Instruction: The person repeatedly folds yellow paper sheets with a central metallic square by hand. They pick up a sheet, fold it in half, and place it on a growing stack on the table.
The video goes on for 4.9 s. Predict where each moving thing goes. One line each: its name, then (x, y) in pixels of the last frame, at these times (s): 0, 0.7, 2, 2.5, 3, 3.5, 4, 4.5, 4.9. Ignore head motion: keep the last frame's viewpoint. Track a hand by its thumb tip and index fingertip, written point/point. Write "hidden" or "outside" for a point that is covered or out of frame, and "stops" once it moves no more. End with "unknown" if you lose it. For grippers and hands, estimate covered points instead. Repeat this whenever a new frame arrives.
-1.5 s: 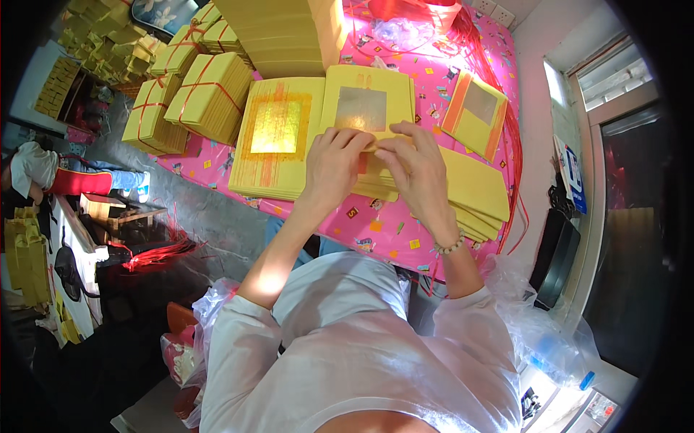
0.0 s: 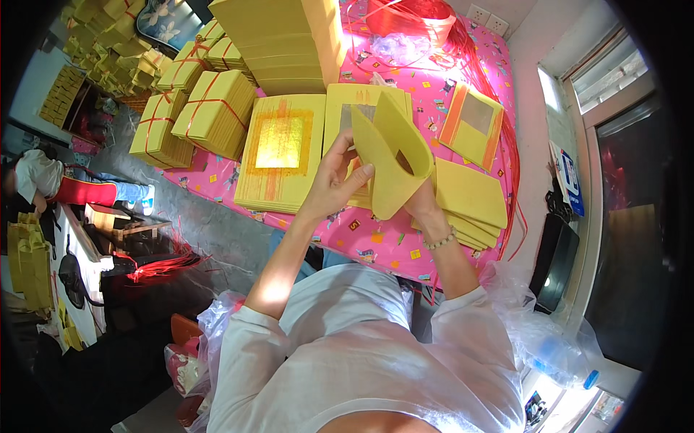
yellow paper sheet with silver square: (393, 157) (382, 135) (387, 151) (397, 155) (400, 161) (399, 161) (396, 168) (395, 185) (388, 181)
left hand: (375, 167)/(373, 137) (368, 147)/(361, 125) (379, 146)/(378, 123) (385, 168)/(381, 133) (388, 174)/(379, 138) (385, 164)/(378, 130) (379, 167)/(375, 135) (377, 180)/(380, 153) (371, 174)/(374, 149)
right hand: (403, 142)/(377, 130) (390, 160)/(400, 129) (400, 148)/(399, 132) (402, 180)/(419, 142) (404, 186)/(420, 146) (410, 168)/(412, 145) (417, 167)/(411, 158) (431, 153)/(422, 151) (416, 179)/(409, 180)

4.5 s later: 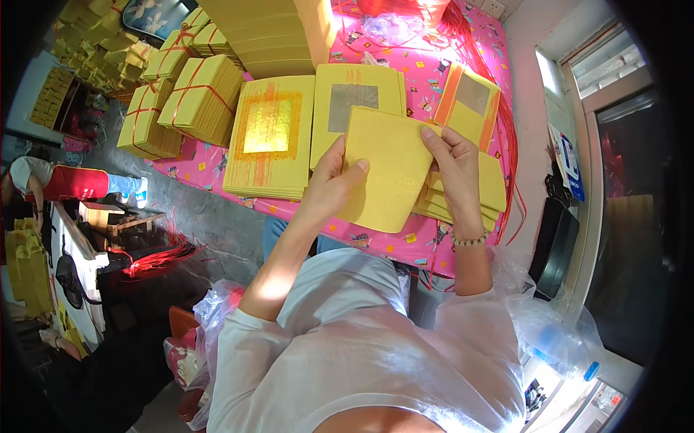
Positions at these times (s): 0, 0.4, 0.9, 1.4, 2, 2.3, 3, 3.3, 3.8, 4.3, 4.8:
yellow paper sheet with silver square: (387, 167) (380, 162) (381, 154) (384, 148) (387, 162) (390, 190) (475, 166) (462, 182) (460, 185) (468, 174) (474, 174)
yellow paper sheet with silver square: (347, 103) (347, 103) (347, 103) (347, 103) (347, 103) (347, 103) (347, 103) (347, 103) (347, 103) (357, 116) (357, 115)
left hand: (368, 161)/(371, 133) (361, 155)/(364, 129) (365, 142)/(366, 122) (368, 137)/(371, 122) (368, 152)/(371, 124) (375, 171)/(379, 149) (447, 145)/(440, 113) (439, 165)/(441, 139) (439, 175)/(451, 150) (352, 171)/(355, 148) (328, 175)/(333, 149)
right hand: (424, 132)/(415, 131) (410, 159)/(402, 161) (404, 167)/(395, 170) (403, 183)/(395, 177) (412, 182)/(405, 182) (421, 188)/(422, 178) (500, 184)/(516, 181) (479, 195)/(492, 181) (465, 198)/(470, 186) (457, 173)/(461, 164) (379, 175)/(380, 157)

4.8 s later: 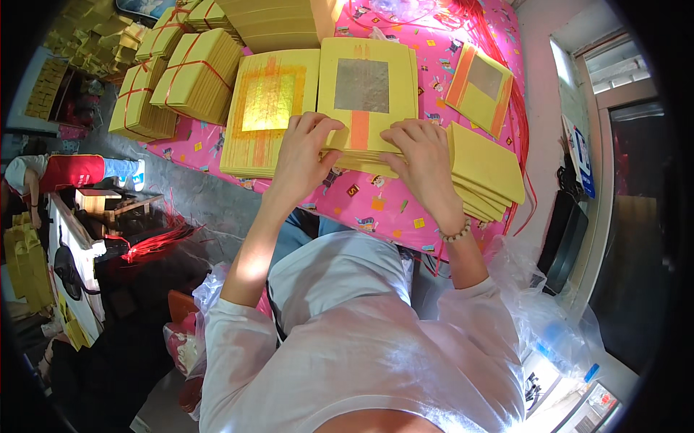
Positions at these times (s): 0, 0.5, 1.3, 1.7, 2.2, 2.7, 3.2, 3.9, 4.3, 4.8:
yellow paper sheet with silver square: (365, 92) (364, 92) (372, 75) (363, 94) (382, 104) (391, 95) (395, 107) (389, 121) (390, 118) (401, 109)
left hand: (334, 154)/(340, 127) (341, 150)/(337, 128) (338, 111)/(348, 96) (314, 106)/(315, 85) (344, 107)/(346, 87) (364, 109)/(360, 77) (377, 110)/(374, 91) (370, 94)/(356, 88) (367, 97)/(373, 93) (371, 112)/(365, 90)
right hand: (389, 156)/(390, 137) (389, 147)/(391, 141) (402, 116)/(427, 81) (386, 118)/(450, 72) (369, 135)/(401, 82) (373, 126)/(387, 88) (397, 107)/(404, 92) (396, 118)/(398, 102) (390, 121)/(405, 101) (391, 131)/(402, 105)

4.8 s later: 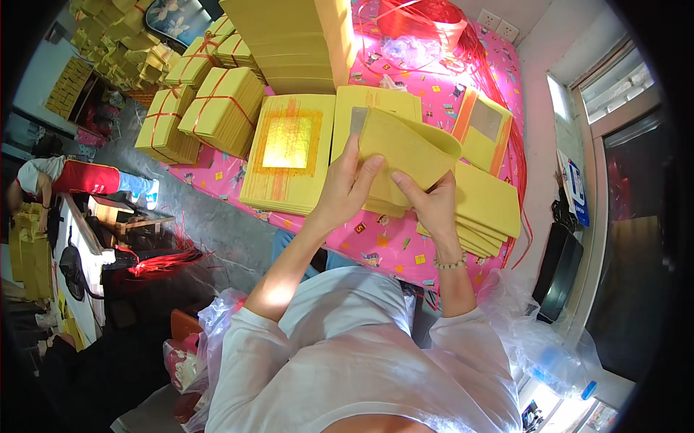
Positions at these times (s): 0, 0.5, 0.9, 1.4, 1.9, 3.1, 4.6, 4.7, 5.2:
yellow paper sheet with silver square: (403, 156) (408, 157) (393, 168) (386, 169) (382, 179) (390, 188) (372, 170) (369, 166) (391, 204)
left hand: (379, 157)/(374, 137) (381, 159)/(374, 148) (380, 148)/(384, 135) (377, 150)/(380, 136) (366, 166)/(368, 146) (364, 184)/(355, 173) (354, 155)/(356, 144) (349, 153)/(349, 143) (382, 185)/(386, 169)
right hand: (395, 175)/(406, 151) (400, 174)/(406, 154) (400, 162)/(396, 152) (401, 160)/(395, 152) (406, 167)/(394, 166) (404, 204)/(398, 190) (391, 212)/(386, 216) (391, 214)/(386, 217) (421, 214)/(428, 195)

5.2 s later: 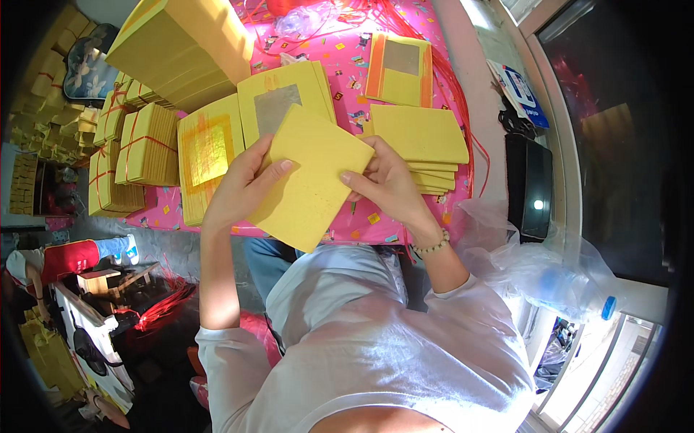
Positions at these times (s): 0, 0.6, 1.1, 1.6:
yellow paper sheet with silver square: (309, 176) (419, 123) (409, 149) (405, 137)
left hand: (290, 161)/(294, 144) (382, 109)/(366, 86) (377, 139)/(373, 114) (368, 137)/(367, 116)
right hand: (343, 175)/(347, 152) (445, 146)/(470, 132) (431, 169)/(433, 155) (437, 147)/(440, 135)

